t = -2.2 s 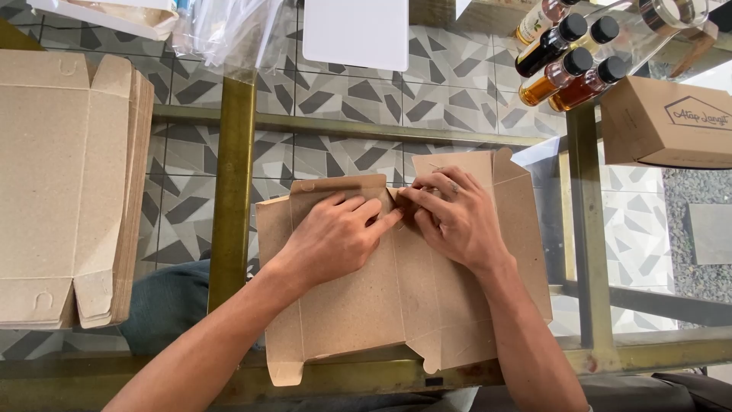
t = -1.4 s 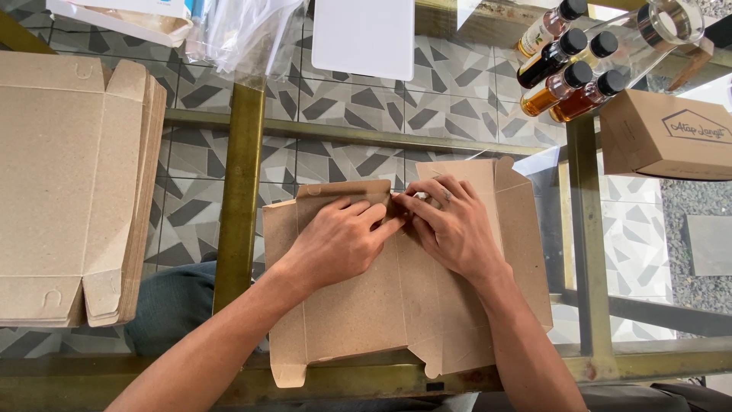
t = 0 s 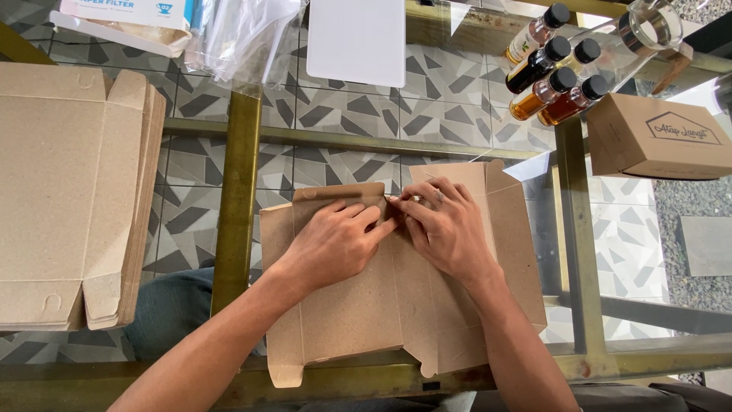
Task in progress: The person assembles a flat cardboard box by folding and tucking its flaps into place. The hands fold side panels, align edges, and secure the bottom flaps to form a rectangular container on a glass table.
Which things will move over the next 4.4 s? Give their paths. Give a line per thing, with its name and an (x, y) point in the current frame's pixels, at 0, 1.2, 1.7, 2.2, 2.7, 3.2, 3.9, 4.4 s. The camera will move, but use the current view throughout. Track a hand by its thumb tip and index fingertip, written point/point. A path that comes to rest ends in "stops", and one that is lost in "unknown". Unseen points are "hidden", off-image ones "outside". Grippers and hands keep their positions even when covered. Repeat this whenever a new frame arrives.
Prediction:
right hand: (412, 211)/(398, 209) (425, 209)/(414, 210) (429, 206)/(419, 207) (423, 207)/(413, 213) (417, 207)/(399, 202) (413, 204)/(392, 202) (407, 204)/(392, 206) (408, 206)/(392, 208)

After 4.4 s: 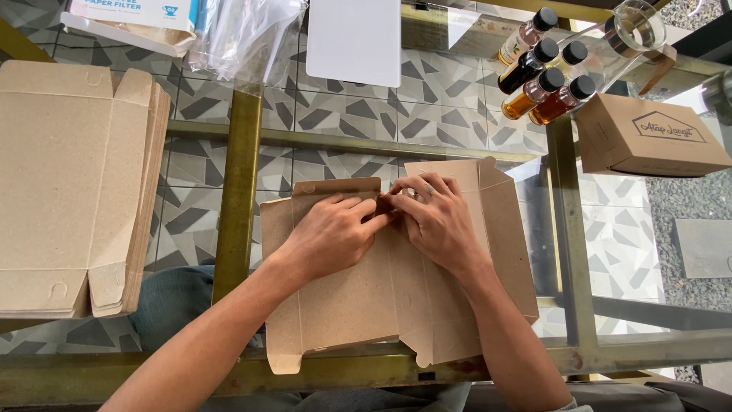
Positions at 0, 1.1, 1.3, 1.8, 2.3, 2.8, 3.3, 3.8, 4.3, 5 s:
right hand: (404, 202)/(389, 204) (433, 200)/(416, 206) (429, 199)/(411, 199) (416, 196)/(395, 204) (437, 195)/(413, 205) (419, 198)/(398, 198) (425, 197)/(409, 201) (421, 196)/(402, 200) (415, 196)/(398, 197) (414, 198)/(393, 196)

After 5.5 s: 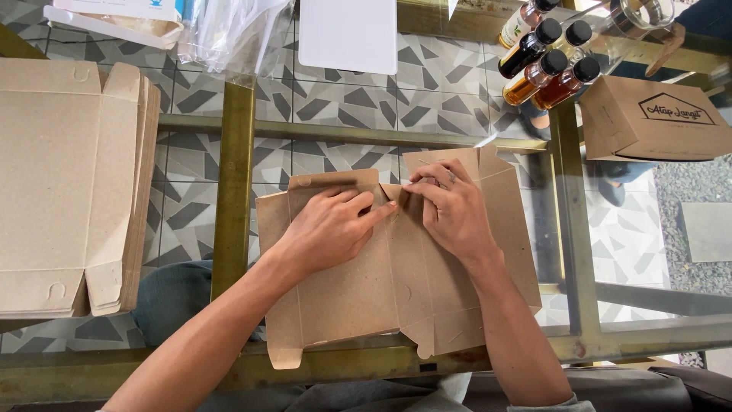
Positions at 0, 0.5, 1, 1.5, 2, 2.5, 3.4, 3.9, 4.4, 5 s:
flat brown cardboard box blank: (398, 261) (399, 260) (399, 261) (398, 259) (397, 256) (387, 246) (389, 239) (379, 230) (375, 222) (371, 221)
left hand: (369, 222)/(389, 210) (370, 220)/(389, 209) (371, 221)/(389, 209) (371, 220)/(387, 210) (370, 220)/(384, 209) (362, 209)/(380, 190) (379, 226)/(390, 200) (383, 284)/(382, 195) (397, 282)/(379, 183) (397, 276)/(381, 183)
right hand: (428, 185)/(407, 191) (428, 184)/(406, 192) (417, 187)/(393, 190) (430, 183)/(408, 189) (447, 188)/(420, 175) (404, 369)/(408, 306) (401, 288)/(408, 285) (387, 276)/(401, 267) (388, 270)/(389, 257) (395, 320)/(398, 290)

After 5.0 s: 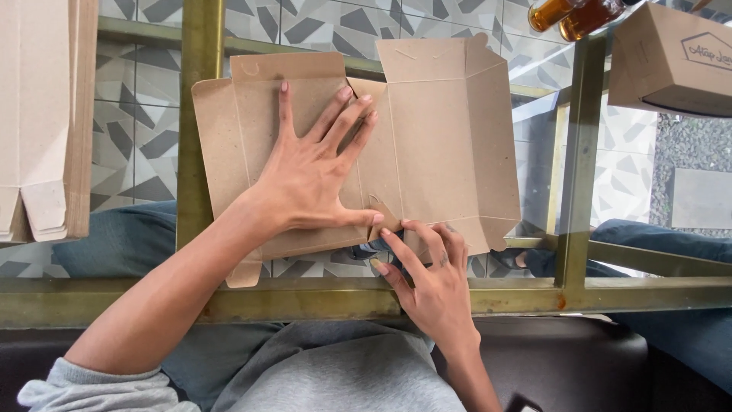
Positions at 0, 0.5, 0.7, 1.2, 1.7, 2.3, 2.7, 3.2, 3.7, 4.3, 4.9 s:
right hand: (380, 264)/(385, 232) (392, 253)/(394, 230) (400, 249)/(401, 225) (392, 252)/(388, 233) (401, 249)/(400, 226) (398, 249)/(391, 232) (397, 256)/(400, 229) (381, 263)/(373, 241) (396, 253)/(389, 231) (405, 250)/(403, 226) (387, 262)/(385, 233)

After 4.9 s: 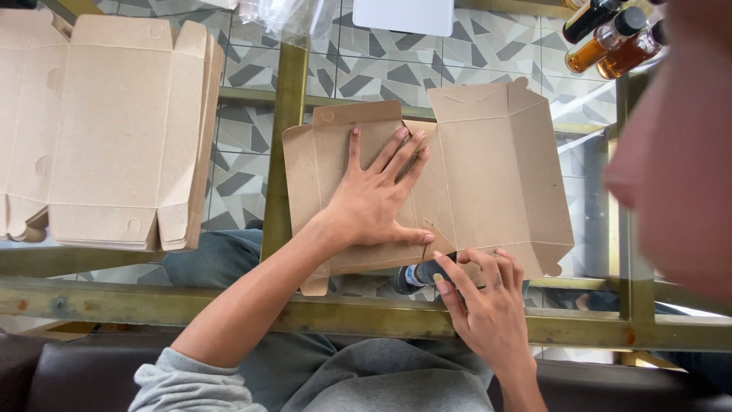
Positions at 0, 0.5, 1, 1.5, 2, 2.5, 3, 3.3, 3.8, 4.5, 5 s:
left hand: (437, 238)/(427, 148) (435, 238)/(426, 149) (435, 239)/(425, 148) (435, 236)/(426, 147) (435, 238)/(425, 148) (436, 240)/(423, 155) (436, 242)/(424, 155) (437, 242)/(424, 155) (438, 242)/(424, 155) (438, 242)/(423, 156) (426, 218)/(422, 167)
right hand: (440, 283)/(438, 255) (447, 277)/(445, 252) (446, 278)/(445, 252) (435, 282)/(438, 251) (447, 277)/(445, 253) (430, 284)/(429, 256) (448, 270)/(451, 247) (436, 279)/(441, 249) (445, 274)/(450, 246) (447, 272)/(457, 245) (446, 270)/(459, 246)

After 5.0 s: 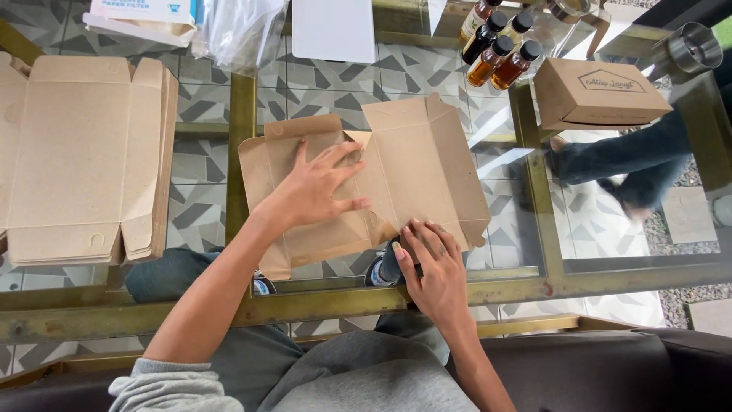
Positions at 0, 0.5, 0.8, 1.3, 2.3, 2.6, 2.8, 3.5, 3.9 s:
flat brown cardboard box blank: (366, 189) (369, 204) stops
left hand: (371, 207)/(364, 167) (370, 205)/(364, 192) (380, 201)/(385, 167) (375, 200)/(374, 169) (389, 188)/(384, 161) (385, 188)/(381, 149) (384, 183)/(384, 140) (380, 181)/(387, 169) (384, 185)/(383, 172)
right hand: (394, 251)/(403, 230) (404, 232)/(409, 233) (411, 155)/(411, 141) (417, 133)/(431, 109) (428, 124)/(437, 114) (440, 133)/(443, 138) (431, 141)/(436, 141) (414, 159)/(418, 153) (393, 175)/(387, 160)

